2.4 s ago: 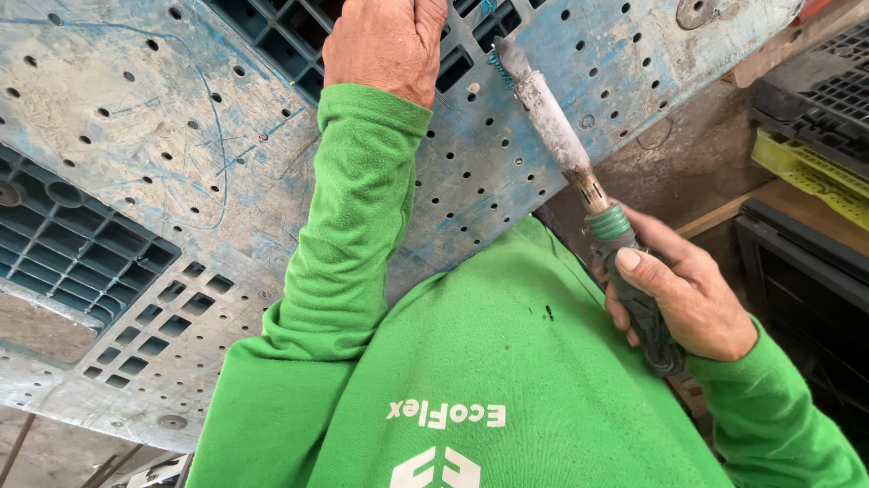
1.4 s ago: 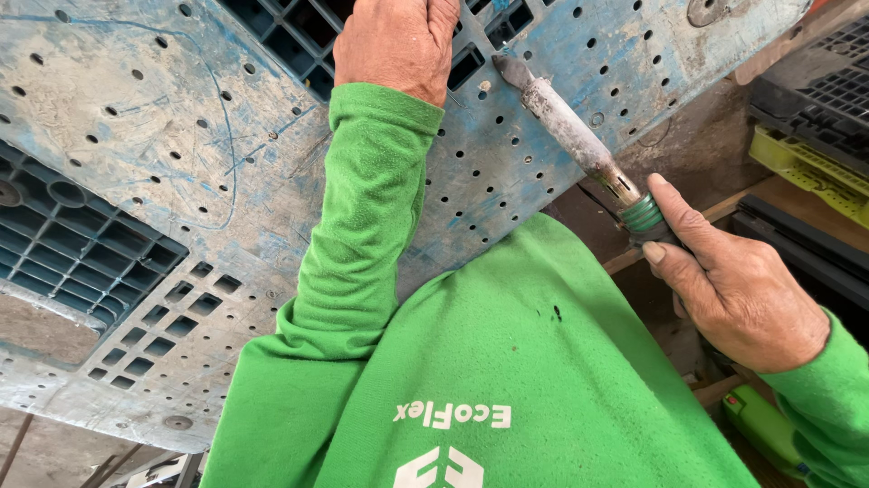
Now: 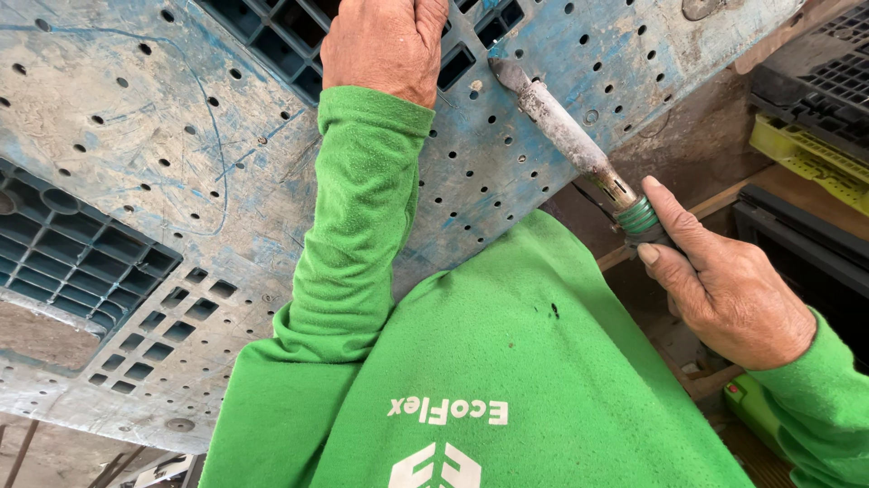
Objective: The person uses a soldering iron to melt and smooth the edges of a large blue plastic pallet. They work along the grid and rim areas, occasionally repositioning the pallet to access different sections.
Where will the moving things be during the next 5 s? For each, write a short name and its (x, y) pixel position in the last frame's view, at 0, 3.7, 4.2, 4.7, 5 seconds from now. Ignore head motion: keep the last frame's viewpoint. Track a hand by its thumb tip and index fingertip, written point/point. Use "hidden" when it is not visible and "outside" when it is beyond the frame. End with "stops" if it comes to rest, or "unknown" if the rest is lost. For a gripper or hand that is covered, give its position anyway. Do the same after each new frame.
soldering iron with green and black handle: (619, 195) (742, 16) (711, 39) (638, 153) (616, 160)
right hand: (641, 258)/(648, 181) (852, 62)/outside (798, 92)/outside (682, 212)/(679, 130) (644, 224)/(656, 144)

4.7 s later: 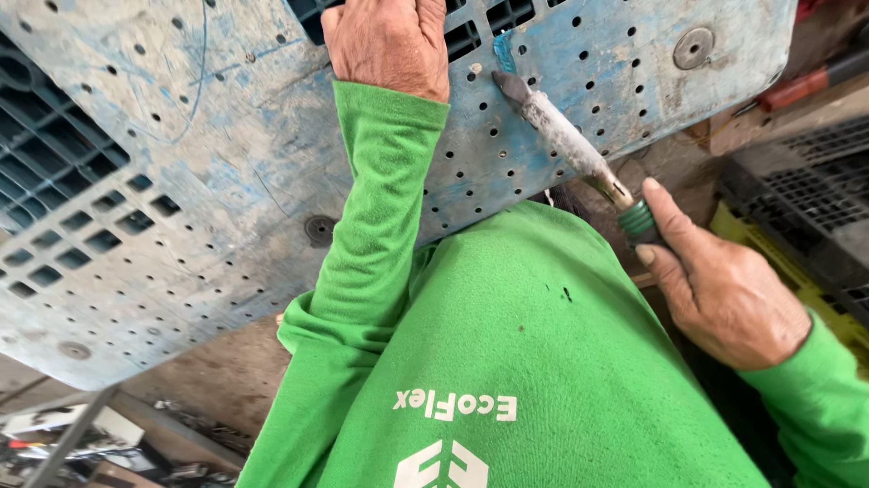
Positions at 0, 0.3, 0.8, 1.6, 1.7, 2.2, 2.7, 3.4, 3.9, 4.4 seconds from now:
soldering iron with green and black handle: (618, 195) (597, 197) (596, 170) (576, 173) (589, 157) (585, 165) (589, 163) (588, 169) (605, 137) (608, 126)
right hand: (649, 256)/(657, 181) (614, 261)/(636, 188) (607, 237)/(633, 164) (589, 230)/(618, 155) (593, 229)/(622, 159) (589, 238)/(618, 166) (592, 240)/(621, 172) (598, 231)/(625, 159) (615, 200)/(643, 125) (616, 190)/(644, 113)

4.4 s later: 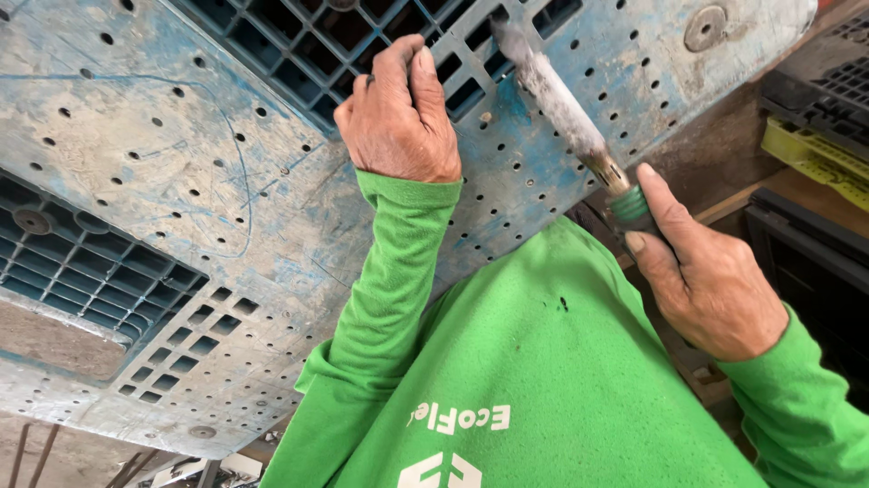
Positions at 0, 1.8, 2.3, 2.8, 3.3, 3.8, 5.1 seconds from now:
soldering iron with green and black handle: (612, 178) (705, 198) (708, 190) (629, 202) (611, 205) (649, 183) (714, 107)
right hand: (632, 239)/(647, 160) (750, 261)/(735, 188) (772, 247)/(743, 170) (665, 263)/(663, 192) (636, 267)/(643, 197) (682, 248)/(683, 173) (737, 210)/(744, 101)

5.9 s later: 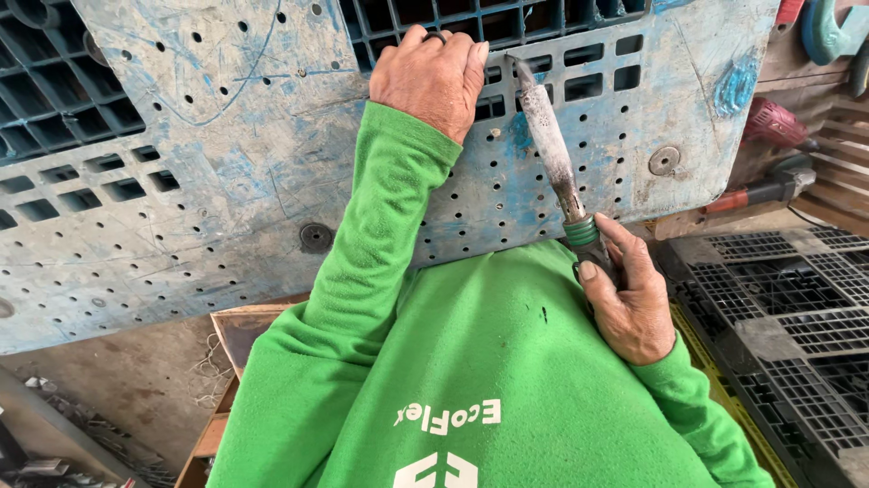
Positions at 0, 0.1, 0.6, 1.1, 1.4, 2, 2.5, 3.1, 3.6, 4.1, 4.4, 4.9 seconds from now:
soldering iron with green and black handle: (572, 206) (569, 206) (555, 207) (553, 203) (550, 205) (546, 197) (541, 195) (542, 203) (543, 197) (549, 205) (563, 197) (620, 153)
left hand: (488, 49)/(463, 61) (488, 46)/(463, 57) (479, 47)/(477, 41) (490, 45)/(465, 59) (494, 48)/(465, 48) outside/(481, 20) outside/(474, 34) outside/(473, 36) outside/(472, 33) outside/(473, 23) outside outside
right hand: (587, 268)/(600, 219) (582, 266)/(597, 216) (556, 258)/(582, 209) (552, 253)/(576, 207) (551, 257)/(574, 215) (552, 251)/(571, 200) (553, 251)/(569, 188) (553, 256)/(568, 193) (555, 248)/(570, 196) (558, 254)/(574, 200) (578, 252)/(594, 195) (654, 206)/(644, 147)

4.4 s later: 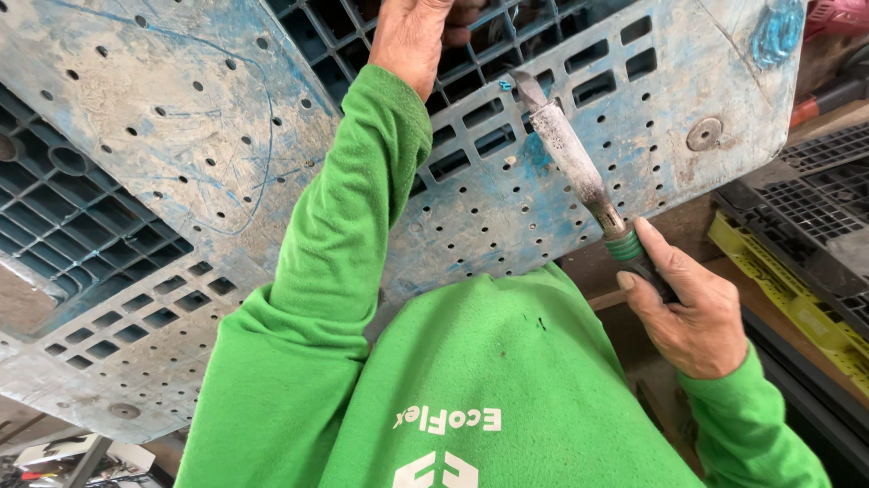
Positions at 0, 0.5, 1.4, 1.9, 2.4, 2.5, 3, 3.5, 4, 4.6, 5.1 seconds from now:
soldering iron with green and black handle: (610, 221) (669, 170) (644, 144) (610, 154) (594, 163) (595, 175) (571, 135) (556, 125) (554, 147) (545, 149) (557, 139)
left hand: outside outside/(447, 5) (431, 13)/(423, 14) outside/(405, 6) outside/(415, 8) (434, 4)/(420, 10) outside outside/(373, 21) (378, 5)/(384, 31) (386, 1)/(387, 31) (381, 4)/(382, 36)
right hand: (627, 276)/(644, 220) (709, 227)/(696, 164) (683, 211)/(668, 132) (661, 205)/(633, 211) (657, 218)/(624, 202) (650, 214)/(614, 196) (624, 208)/(600, 129) (605, 200)/(591, 104) (600, 225)/(592, 138) (580, 230)/(582, 142) (589, 223)/(595, 132)

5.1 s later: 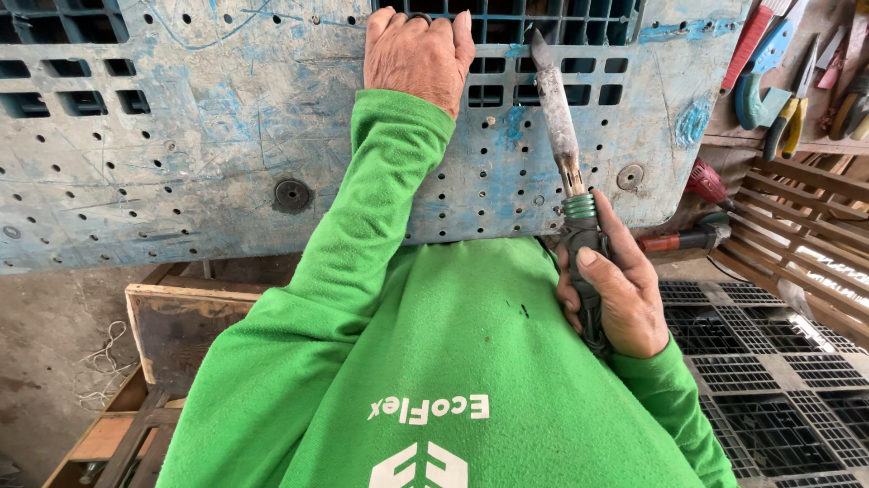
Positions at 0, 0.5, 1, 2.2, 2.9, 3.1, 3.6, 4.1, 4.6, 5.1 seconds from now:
soldering iron with green and black handle: (573, 183) (561, 185) (591, 164) (585, 181) (581, 183) (584, 165) (698, 183) outside outside hidden
left hand: (466, 15)/(441, 43) (462, 11)/(441, 34) (461, 7)/(451, 0) (457, 8)/outside (458, 4)/outside (452, 6)/(443, 1) outside (722, 244)/(745, 234) (758, 241)/(772, 208) (761, 219)/(772, 213)
right hand: (586, 255)/(596, 190) (588, 251)/(589, 183) (615, 254)/(612, 176) (613, 257)/(611, 187) (607, 258)/(598, 188) (611, 253)/(602, 183) (687, 266)/(704, 198) (846, 214)/outside outside (852, 85)/outside

